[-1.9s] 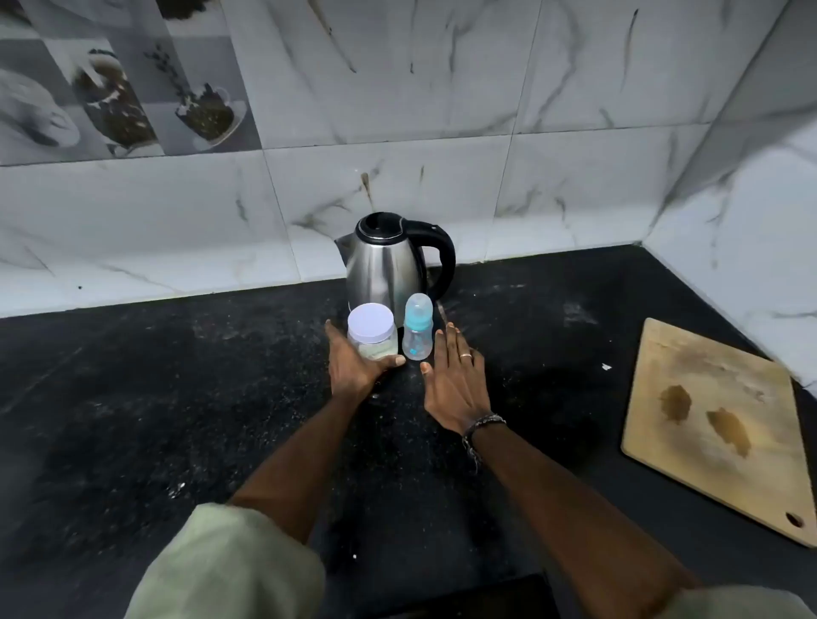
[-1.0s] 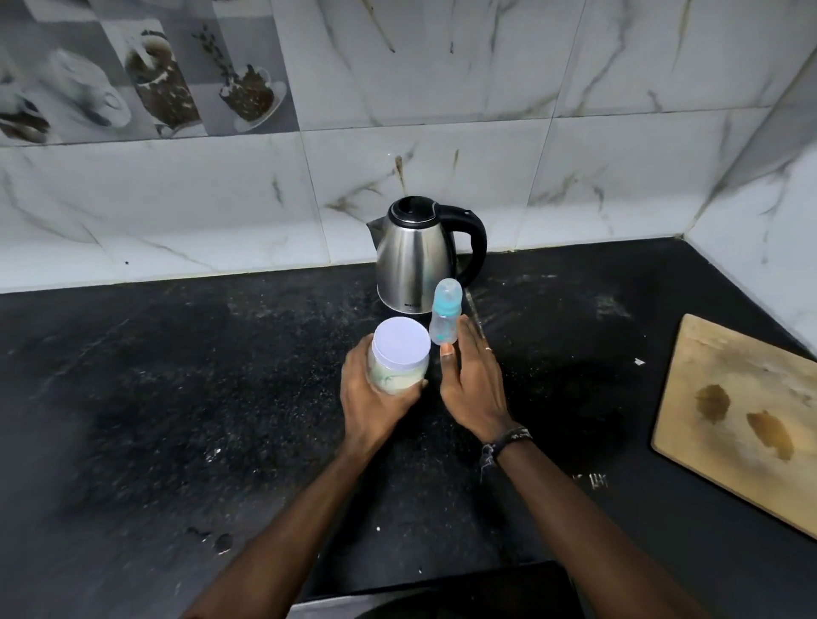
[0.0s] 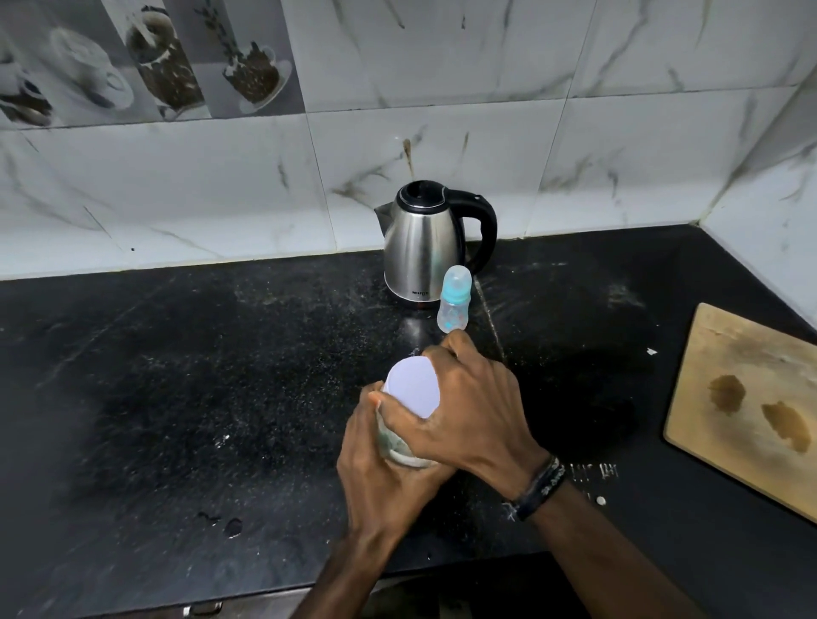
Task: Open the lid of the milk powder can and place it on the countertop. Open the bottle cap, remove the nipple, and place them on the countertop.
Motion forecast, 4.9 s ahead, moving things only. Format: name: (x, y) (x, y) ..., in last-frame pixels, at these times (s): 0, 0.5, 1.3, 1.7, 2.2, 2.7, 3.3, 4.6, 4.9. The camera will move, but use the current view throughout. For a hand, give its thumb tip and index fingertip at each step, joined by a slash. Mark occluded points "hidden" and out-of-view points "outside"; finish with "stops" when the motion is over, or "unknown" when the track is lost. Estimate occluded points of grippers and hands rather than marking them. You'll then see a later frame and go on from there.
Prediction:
clear milk powder jar: (408, 424) (402, 430) (395, 437) (391, 433) (374, 427) (347, 432) stops
lavender jar lid: (416, 387) (409, 399) (402, 404) (399, 405) (418, 367) (419, 410) (410, 438) stops
left hand: (455, 443)/(395, 392) (439, 463)/(405, 384) (427, 468)/(405, 407) (421, 467)/(389, 396) (407, 455)/(359, 396) (382, 460)/(336, 403) (377, 464)/(343, 407) (409, 427)/(330, 359) (446, 359)/(382, 310)
right hand: (373, 400)/(428, 376) (411, 433)/(377, 341) (350, 429)/(380, 349) (406, 450)/(348, 408) (423, 414)/(393, 370) (421, 452)/(430, 444) (406, 467)/(416, 464) (446, 408)/(441, 404) (480, 354)/(477, 350)

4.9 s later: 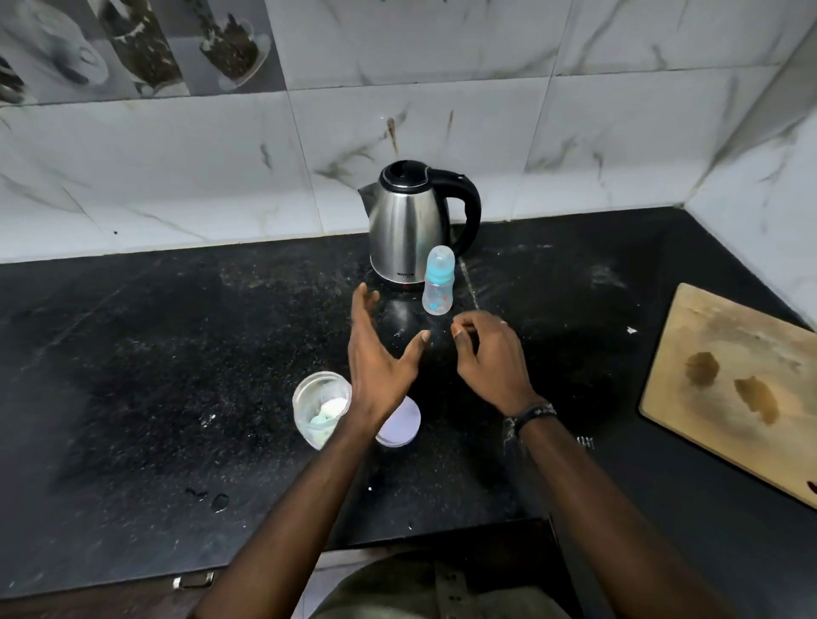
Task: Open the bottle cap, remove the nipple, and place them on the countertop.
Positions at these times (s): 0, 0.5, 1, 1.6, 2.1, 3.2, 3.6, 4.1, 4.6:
clear baby bottle: (438, 296) (436, 297) (436, 306) (442, 361) (438, 397) (411, 439) (411, 440) (413, 441) (413, 412)
clear bottle cap: (440, 259) (440, 257) (443, 268) (463, 318) (461, 343) (489, 349) (478, 372) (478, 375) hidden
bottle nipple with blue ring: (439, 273) (439, 271) (440, 283) (455, 336) (450, 369) (411, 388) (410, 390) (412, 389) (434, 371)
left hand: (426, 335)/(363, 288) (447, 308)/(410, 276) (448, 317)/(427, 288) (472, 363)/(443, 336) (468, 402)/(457, 376) (433, 432)/(420, 404) (431, 434)/(417, 402) (433, 433)/(418, 400) (446, 413)/(408, 400)
right hand: (460, 331)/(458, 327) (428, 275)/(450, 241) (430, 289)/(448, 249) (426, 321)/(466, 290) (434, 355)/(443, 318) (472, 363)/(489, 328) (472, 390)/(485, 349) (464, 358)/(480, 339) (390, 367)/(449, 380)

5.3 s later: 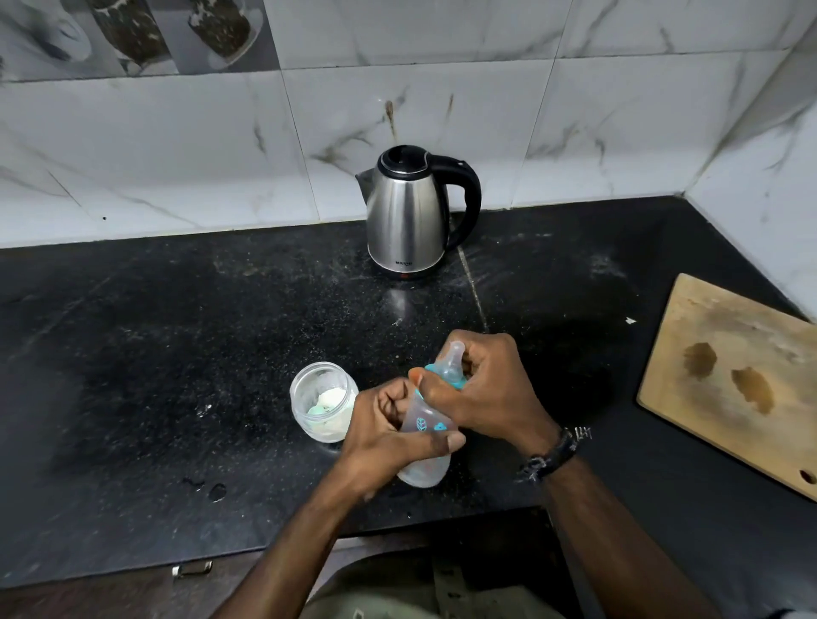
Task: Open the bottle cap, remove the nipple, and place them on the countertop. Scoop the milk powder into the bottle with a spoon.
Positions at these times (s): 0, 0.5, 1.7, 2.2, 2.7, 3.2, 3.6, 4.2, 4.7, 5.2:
clear baby bottle: (426, 442) (419, 416) (408, 416) (403, 401) (435, 397) (447, 394) stops
bottle nipple with blue ring: (446, 373) (441, 362) (434, 367) (462, 345) (494, 382) (487, 395) (485, 400) stops
left hand: (458, 438)/(440, 410) (452, 415)/(429, 385) (438, 419)/(417, 389) (436, 414)/(403, 385) (465, 410)/(433, 375) (462, 417)/(443, 380) (465, 421)/(441, 380) (474, 426)/(424, 347) (392, 388)/(316, 319) (367, 448)/(288, 369)
right hand: (414, 366)/(448, 378) (402, 373)/(442, 296) (395, 382)/(441, 305) (452, 365)/(478, 305) (482, 404)/(507, 343) (482, 413)/(490, 356) (480, 417)/(489, 359) (487, 404)/(493, 348) (407, 365)/(415, 338) (358, 369)/(354, 352)

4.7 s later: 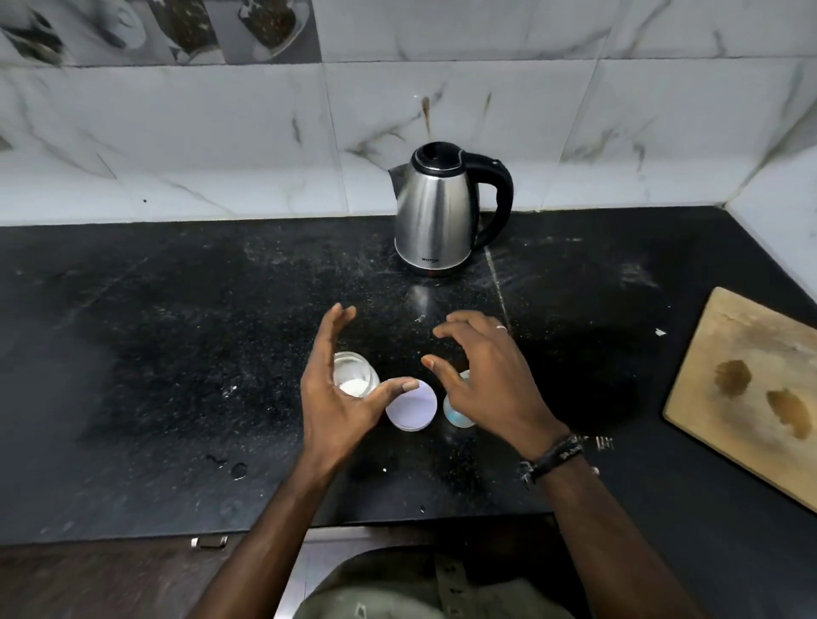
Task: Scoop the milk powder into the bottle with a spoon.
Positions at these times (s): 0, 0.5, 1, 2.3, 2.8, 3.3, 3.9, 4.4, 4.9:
mint green measuring spoon: hidden hidden (362, 387) (371, 390) (362, 384) (361, 390) (359, 387) (359, 378) (364, 362)
left hand: (413, 381)/(341, 309) (384, 440)/(309, 357) (377, 416)/(340, 356) (381, 410)/(345, 348) (385, 409)/(337, 352) (385, 408)/(338, 349) (383, 402)/(334, 349) (380, 405)/(333, 352) (372, 412)/(325, 360)
right hand: (429, 360)/(437, 333) (380, 361)/(376, 344) (388, 400)/(357, 386) (372, 392)/(361, 385) (379, 378)/(366, 377) (372, 381)/(357, 375) (370, 372)/(355, 368) (378, 360)/(371, 353) (390, 345)/(388, 338)

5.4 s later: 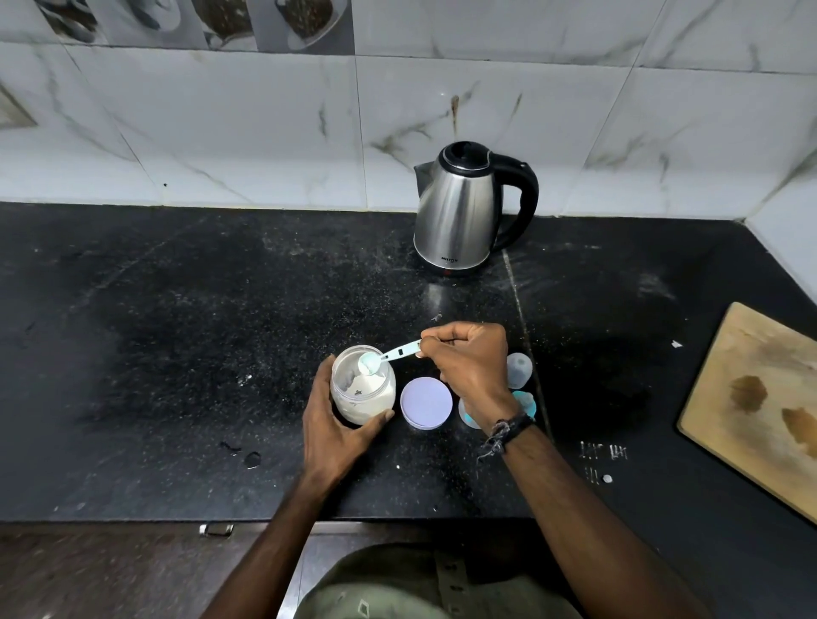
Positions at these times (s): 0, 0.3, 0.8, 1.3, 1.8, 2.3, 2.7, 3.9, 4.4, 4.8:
clear baby bottle: (475, 403) (475, 403) (475, 403) (486, 400) (482, 388) (480, 388) (475, 390) (479, 389) (484, 385) (491, 386)
mint green measuring spoon: (389, 356) (406, 348) (512, 339) (527, 364) (521, 362) (502, 371) (494, 373) (497, 371) (518, 359) (538, 346)
left hand: (393, 412)/(341, 357) (409, 402)/(327, 336) (491, 412)/(432, 338) (499, 419)/(492, 379) (492, 405)/(490, 361) (492, 407)/(487, 362) (489, 407)/(483, 363) (495, 408)/(486, 363) (496, 405)/(496, 361) (505, 402)/(501, 363)
right hand: (424, 344)/(420, 337) (443, 338)/(441, 332) (560, 337)/(558, 331) (570, 363)/(572, 355) (567, 358)/(565, 347) (518, 372)/(510, 362) (510, 388)/(502, 387) (517, 390)/(510, 390) (554, 350)/(550, 340) (581, 338)/(582, 328)

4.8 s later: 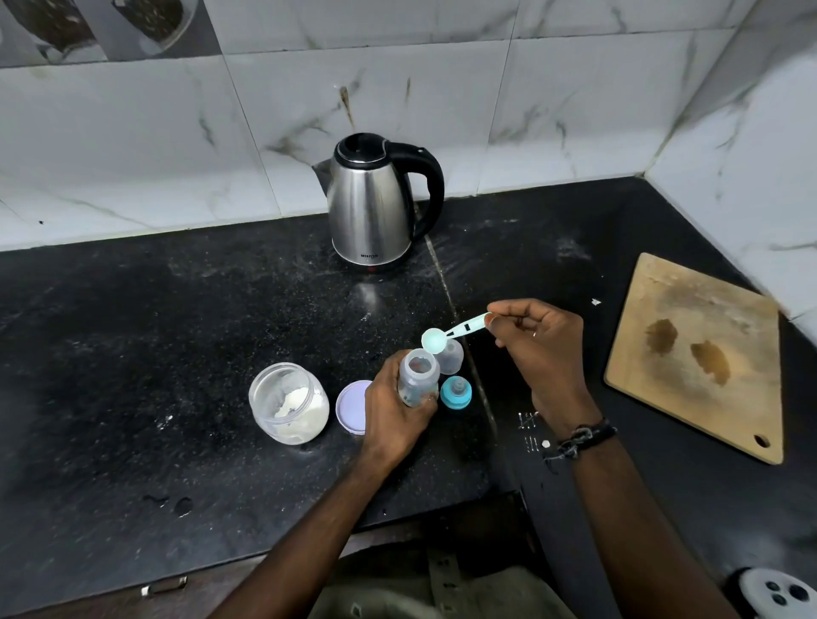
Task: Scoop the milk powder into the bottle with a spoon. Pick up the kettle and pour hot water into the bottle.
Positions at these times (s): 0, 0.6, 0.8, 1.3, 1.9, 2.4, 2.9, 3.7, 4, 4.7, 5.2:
clear baby bottle: (417, 379) (417, 383) (418, 383) (417, 381) (417, 381) (417, 381) (417, 381) (417, 381) (417, 383) (400, 303) (389, 299)
mint green measuring spoon: (454, 332) (455, 328) (455, 328) (432, 312) (295, 359) (284, 401) (295, 394) stops
left hand: (435, 392)/(422, 355) (433, 397)/(419, 361) (431, 400)/(416, 359) (430, 389)/(371, 329) (311, 418)/(215, 359) (314, 426)/(249, 368) (314, 427)/(247, 369) (440, 400)/(375, 333) (448, 399)/(410, 351) (424, 307)/(390, 283) (413, 302)/(382, 278)
right hand: (490, 317)/(489, 307) (491, 318)/(492, 308) (489, 317)/(491, 307) (470, 308)/(469, 299) (316, 336)/(305, 332) (297, 391)/(288, 399) (283, 357)/(278, 363) (431, 272)/(431, 308) (453, 264)/(452, 299) (431, 134)/(432, 156) (419, 128)/(426, 172)

